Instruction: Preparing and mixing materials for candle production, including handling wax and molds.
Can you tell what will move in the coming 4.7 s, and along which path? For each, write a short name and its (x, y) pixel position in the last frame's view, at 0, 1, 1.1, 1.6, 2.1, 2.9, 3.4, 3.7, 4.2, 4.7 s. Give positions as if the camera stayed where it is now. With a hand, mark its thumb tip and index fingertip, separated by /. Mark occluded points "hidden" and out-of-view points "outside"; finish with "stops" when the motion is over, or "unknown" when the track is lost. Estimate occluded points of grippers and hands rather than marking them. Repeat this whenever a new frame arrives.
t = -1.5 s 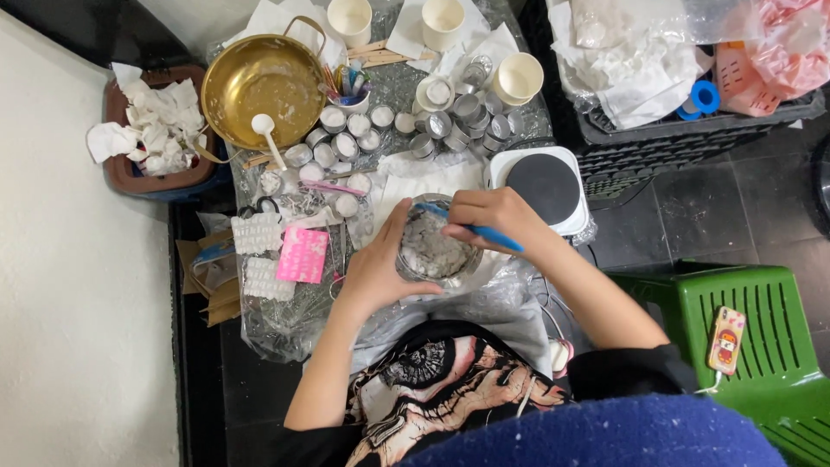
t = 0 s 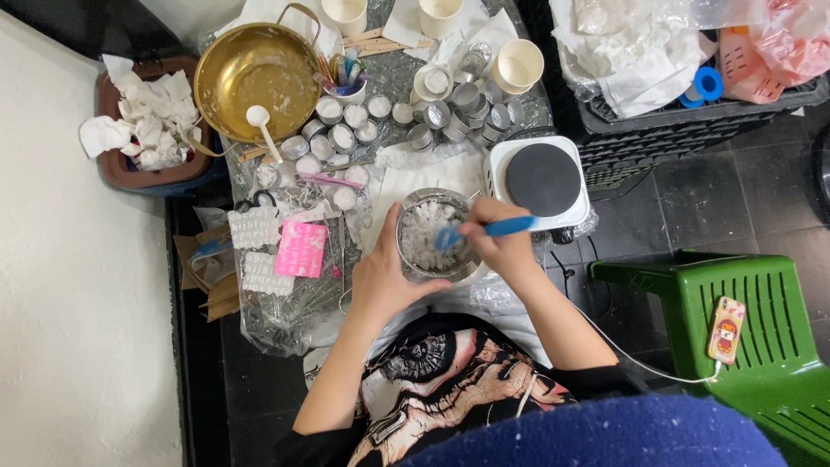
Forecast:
blue silicone spatula: (485, 230) (461, 245) (483, 238) (453, 274) (481, 253) (474, 260) (484, 242) (493, 240) (477, 231) (489, 231)
left hand: (450, 289)/(389, 203) (449, 290)/(390, 204) (448, 292)/(390, 204) (445, 289)/(395, 201) (450, 290)/(394, 204) (448, 292)/(402, 211) (430, 298)/(412, 200) (437, 295)/(407, 201) (448, 296)/(399, 201) (446, 292)/(395, 202)
right hand: (448, 227)/(469, 231) (452, 220)/(461, 241) (464, 218)/(472, 240) (445, 261)/(450, 270) (468, 239)/(469, 256) (465, 249)/(474, 261) (460, 243)/(474, 239) (470, 226)/(479, 242) (474, 212)/(464, 239) (467, 227)/(469, 238)

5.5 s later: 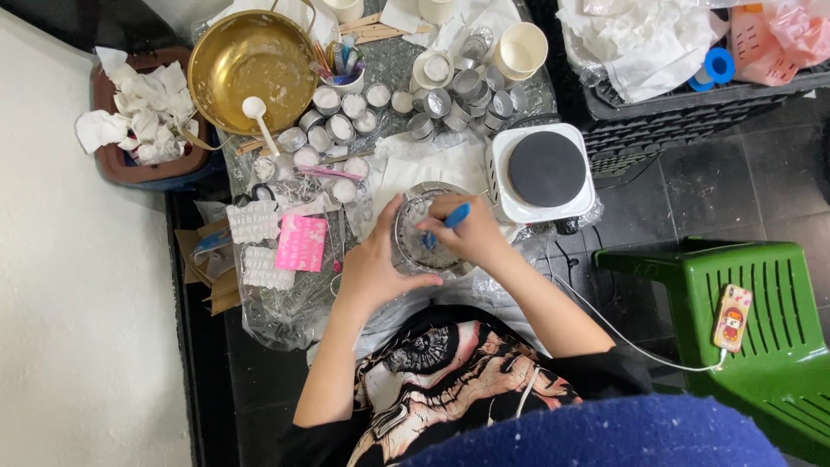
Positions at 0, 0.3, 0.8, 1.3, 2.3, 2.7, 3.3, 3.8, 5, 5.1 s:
blue silicone spatula: (446, 224) (445, 224) (514, 223) (532, 227) (483, 240) (497, 227) (488, 234) (469, 236) (517, 230) (519, 233)
left hand: (442, 287)/(393, 195) (441, 288)/(392, 197) (455, 288)/(414, 204) (469, 290)/(433, 246) (459, 285)/(426, 224) (458, 282)/(418, 224) (460, 284)/(409, 191) (459, 280)/(412, 197) (435, 246)/(421, 246) (434, 246)/(418, 251)
right hand: (426, 217)/(440, 221) (429, 216)/(442, 222) (505, 206)/(489, 233) (542, 205)/(508, 232) (477, 223)/(474, 242) (493, 206)/(480, 235) (475, 212)/(467, 239) (459, 219)/(459, 239) (513, 204)/(495, 236) (514, 206)/(497, 238)

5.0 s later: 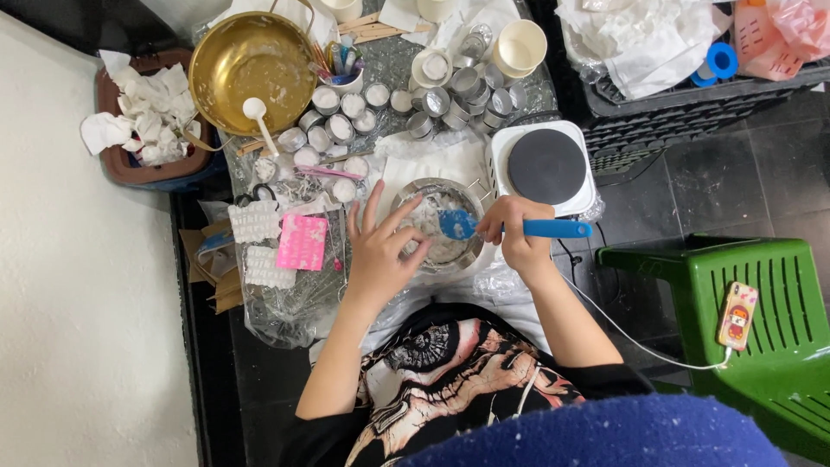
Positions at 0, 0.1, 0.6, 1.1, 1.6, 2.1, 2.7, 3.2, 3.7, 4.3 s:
blue silicone spatula: (514, 227) (516, 230) (511, 225) (508, 224) (511, 225) (520, 240) (447, 239) (459, 228) (495, 223) (468, 254)
left hand: (433, 244)/(419, 244) (432, 244)/(416, 249) (432, 242)/(418, 244) (426, 237)/(428, 235) (425, 238)/(438, 208) (439, 245)/(436, 230) (454, 272)/(397, 178) (446, 286)/(410, 179) (449, 289)/(416, 187) (453, 279)/(413, 189)
right hand: (509, 201)/(492, 234) (510, 203)/(494, 235) (501, 200)/(492, 229) (500, 198)/(489, 229) (500, 201)/(490, 231) (507, 215)/(497, 236) (425, 233)/(443, 232) (435, 233)/(446, 230) (465, 222)/(472, 224) (446, 253)/(459, 255)

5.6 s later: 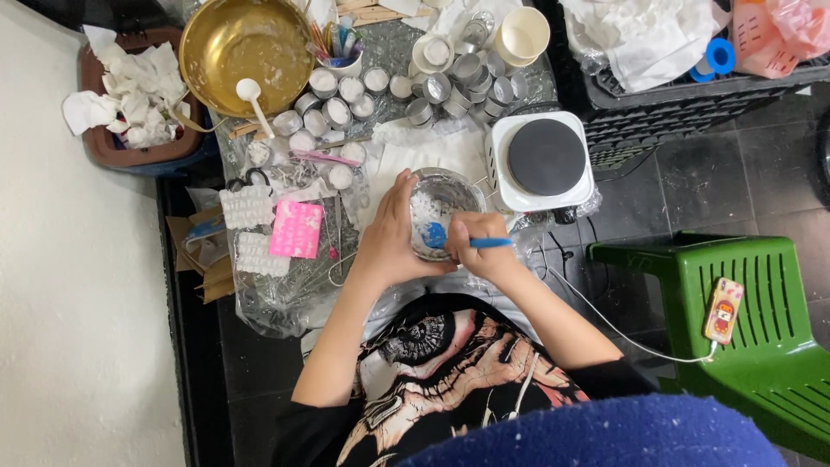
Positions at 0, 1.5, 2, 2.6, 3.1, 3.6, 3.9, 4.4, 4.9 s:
blue silicone spatula: (467, 240) (492, 247) (460, 229) (506, 215) (481, 239) (494, 232) (494, 247) (459, 278) (464, 255)
left hand: (450, 267)/(410, 175) (449, 274)/(423, 183) (458, 262)/(424, 181) (455, 274)/(417, 189) (452, 274)/(421, 192) stops
right hand: (457, 215)/(458, 244) (460, 243)/(468, 240) (449, 214)/(444, 235) (479, 206)/(479, 216) (470, 228)/(466, 230) (476, 237)/(478, 229) (475, 256)/(480, 246) (445, 280)/(448, 271) (449, 256)/(449, 248)

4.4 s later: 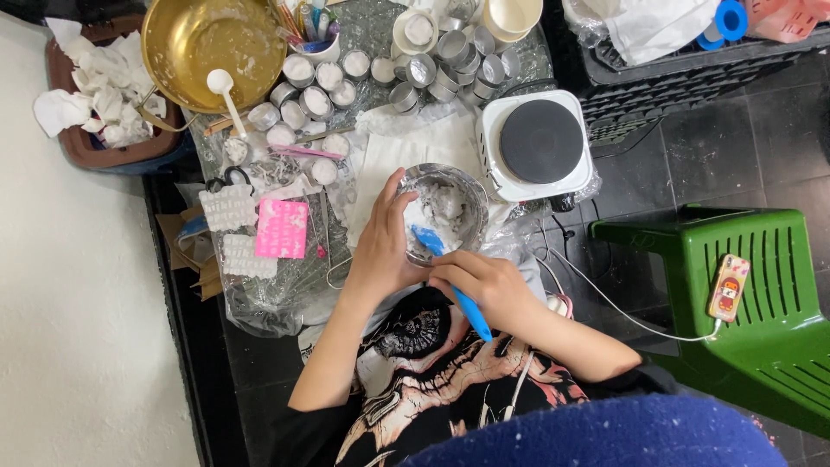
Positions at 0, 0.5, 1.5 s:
blue silicone spatula: (451, 282) (456, 256) (458, 230)
right hand: (437, 283)/(439, 274) (441, 257)/(441, 249) (449, 216)/(457, 224)

